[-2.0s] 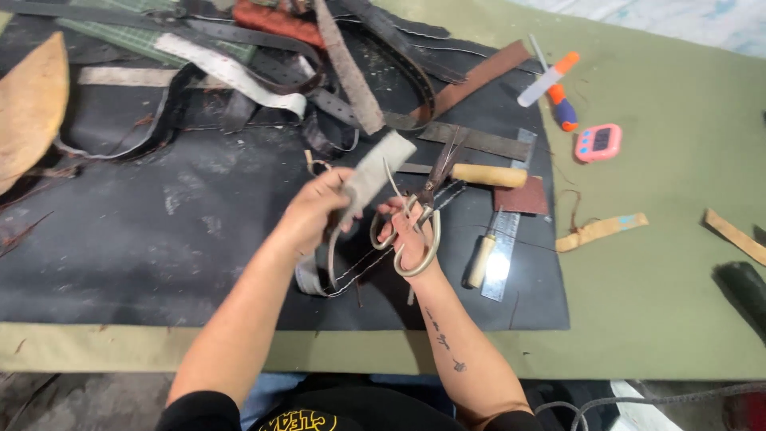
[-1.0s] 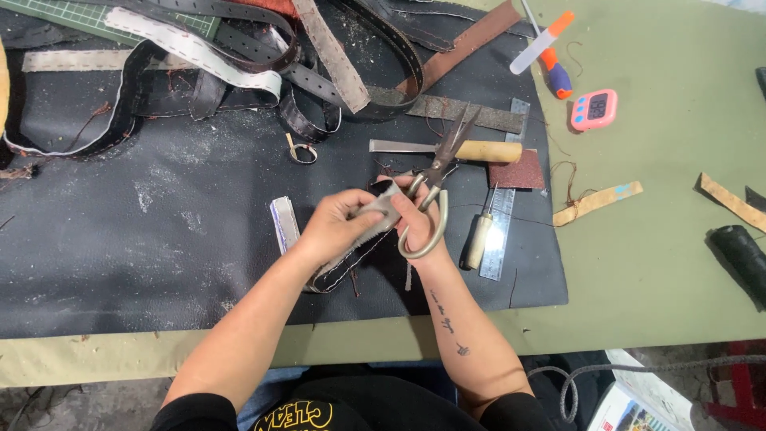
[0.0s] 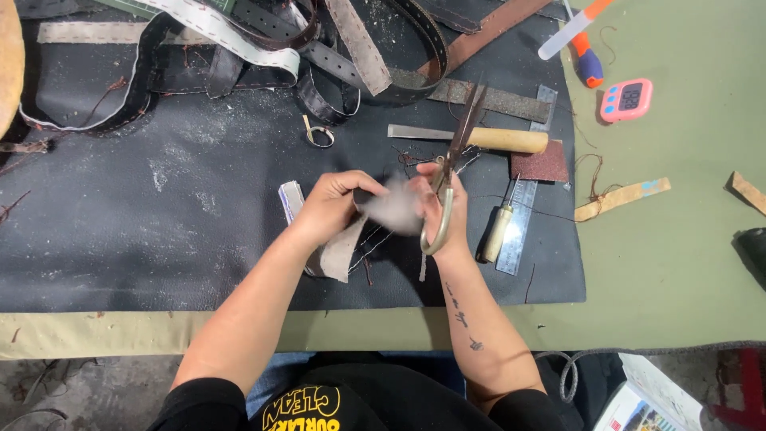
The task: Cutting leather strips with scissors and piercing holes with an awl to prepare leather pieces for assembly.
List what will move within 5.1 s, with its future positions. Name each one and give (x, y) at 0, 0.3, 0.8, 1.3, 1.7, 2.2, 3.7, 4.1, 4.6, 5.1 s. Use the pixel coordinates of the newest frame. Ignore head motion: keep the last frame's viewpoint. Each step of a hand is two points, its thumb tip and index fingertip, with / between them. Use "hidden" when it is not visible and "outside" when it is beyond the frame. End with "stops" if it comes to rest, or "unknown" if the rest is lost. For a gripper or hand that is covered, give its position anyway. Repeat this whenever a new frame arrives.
large metal scissors: (448, 174) (413, 175) (457, 172) (455, 170) (482, 169) (526, 165) (550, 209) (559, 203) stops
short black leather strip with grey back: (369, 210) (381, 216) (404, 202) (376, 195) (138, 165) (184, 179) stops
long black and white leather strip: (364, 249) (364, 249) (364, 249) (364, 249) (364, 249) (364, 249) hidden (314, 291) (338, 265) (263, 55)
left hand: (376, 188)/(383, 186) (374, 186)/(391, 178) (392, 203)/(394, 173) (366, 187)/(370, 180) (139, 173)/(120, 151) (320, 254)/(289, 211) unknown
right hand: (419, 178)/(420, 169) (379, 207)/(392, 179) (406, 178)/(421, 163) (414, 180)/(421, 169) (449, 171)/(464, 159) (492, 187)/(517, 171) (519, 220)/(528, 212) (320, 296)/(321, 294) (353, 304)/(357, 309) (403, 242)/(407, 232)

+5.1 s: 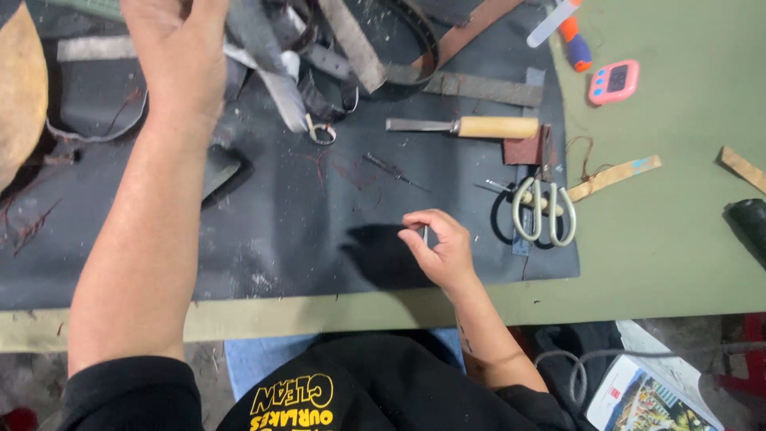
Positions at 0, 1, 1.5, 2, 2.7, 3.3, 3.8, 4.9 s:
long black and white leather strip: (269, 66) (211, 112) stops
wooden-handled awl: (539, 202) (480, 178) (452, 166) (449, 167) (453, 165) (453, 164) (451, 166) (439, 163)
small leather loop: (321, 133) (301, 141) (264, 123) (281, 117) stops
small wooden stick: (309, 135) (309, 135) (309, 135) (309, 135) (309, 135) (347, 200) hidden hidden
thin leather offcut: (393, 171) (393, 171) (393, 171) (393, 171) (347, 218) (315, 272) (288, 317) (288, 317)
left hand: outside (303, 142)/(307, 137) (262, 130)/(254, 113) (379, 168)/(380, 145) (334, 214)/(328, 173) (341, 245)/(343, 210) (377, 240)/(365, 203) (212, 390)/(186, 362)
right hand: (405, 228)/(408, 218) (499, 185)/(497, 178) (465, 147)/(469, 131) (466, 149)/(451, 144) (473, 150)/(454, 146) (473, 151)/(454, 146) (474, 151)/(454, 146) (463, 152)/(443, 148)

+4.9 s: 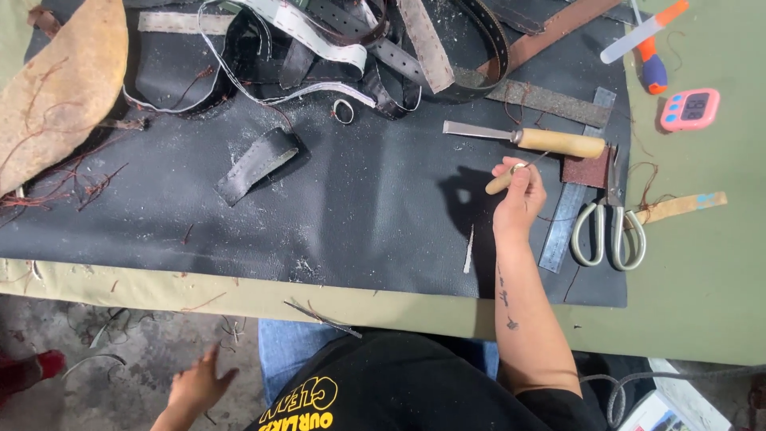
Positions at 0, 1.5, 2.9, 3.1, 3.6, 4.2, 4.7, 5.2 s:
short black leather strip with grey back: (257, 164) (257, 164) (339, 184) (381, 200) (375, 206) (349, 205) (364, 192) (362, 189)
wooden-handled awl: (504, 178) (511, 186) (456, 206) (434, 217) (425, 220) (434, 214) (473, 197) (468, 195)
left hand: (238, 369)/(216, 338) (299, 164)/(261, 120) (305, 190)/(309, 179) (342, 197)/(352, 183) (323, 195)/(354, 176) (271, 208)/(293, 170) (277, 197)/(298, 173) (280, 194)/(296, 172)
right hand: (528, 169)/(504, 162) (492, 174)/(492, 168) (426, 205)/(432, 191) (402, 236)/(416, 187) (405, 225)/(416, 234) (412, 219)/(413, 220) (443, 196)/(448, 183) (440, 196)/(446, 181)

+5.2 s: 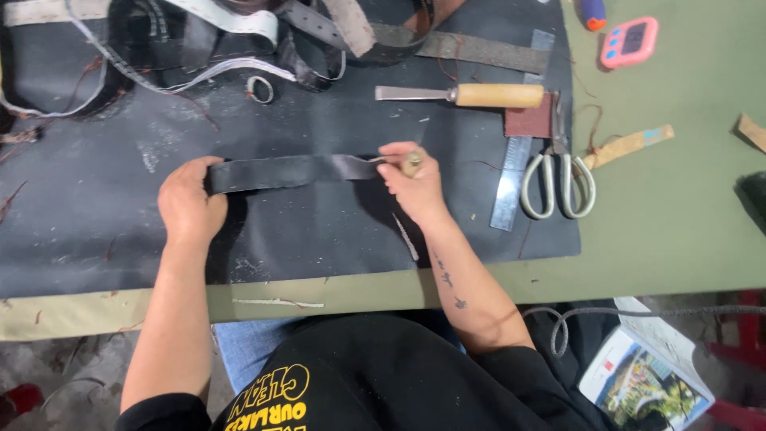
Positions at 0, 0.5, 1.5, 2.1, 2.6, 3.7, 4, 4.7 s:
wooden-handled awl: (412, 163) (504, 168) (383, 189) (417, 176) (413, 179) (391, 138) stops
spool of red-brown thread: hidden hidden hidden hidden hidden outside outside (209, 46)
grey stitched leather strip: (353, 25) (353, 25) (353, 25) (353, 25) (353, 25) outside outside outside
left hand: (208, 189)/(221, 163) (210, 195)/(220, 162) (227, 187)/(223, 162) (258, 200)/(226, 162) (216, 153)/(207, 140) outside outside (282, 74)/(219, 42)
right hand: (381, 167)/(385, 151) (483, 168)/(492, 161) (364, 188)/(366, 185) (399, 177)/(406, 172) (398, 180)/(405, 175) (392, 180)/(399, 152) (390, 183)/(391, 158) (386, 191)/(393, 164)

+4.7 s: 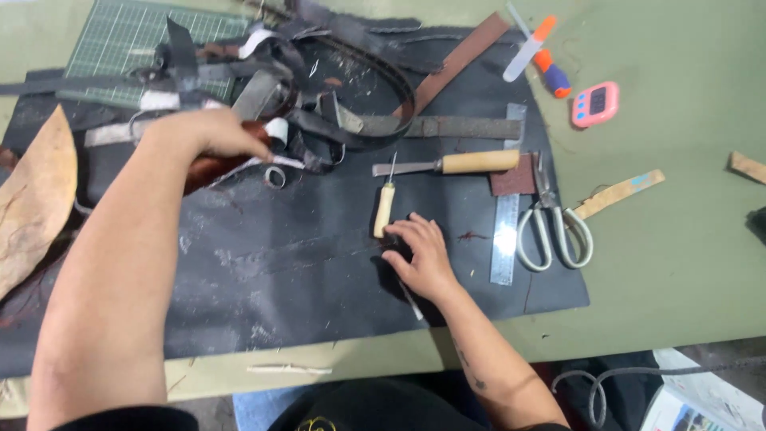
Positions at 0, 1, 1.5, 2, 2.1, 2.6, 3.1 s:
spool of red-brown thread: (227, 156) (337, 256) (386, 213) (318, 270) (310, 269) (310, 281) (223, 262)
grey stitched leather strip: (255, 96) (241, 120) stops
left hand: (282, 170)/(237, 150) (301, 208)/(297, 191) (291, 252)/(292, 248) (313, 246)/(331, 237) (299, 241)/(327, 233) (312, 254)/(333, 250) (192, 228)/(227, 225)
right hand: (383, 256)/(388, 231) (350, 293)/(326, 269) (374, 248)/(359, 217) (337, 301)/(327, 260) (358, 270)/(336, 253) (448, 213)/(394, 187) (504, 185)/(490, 183)

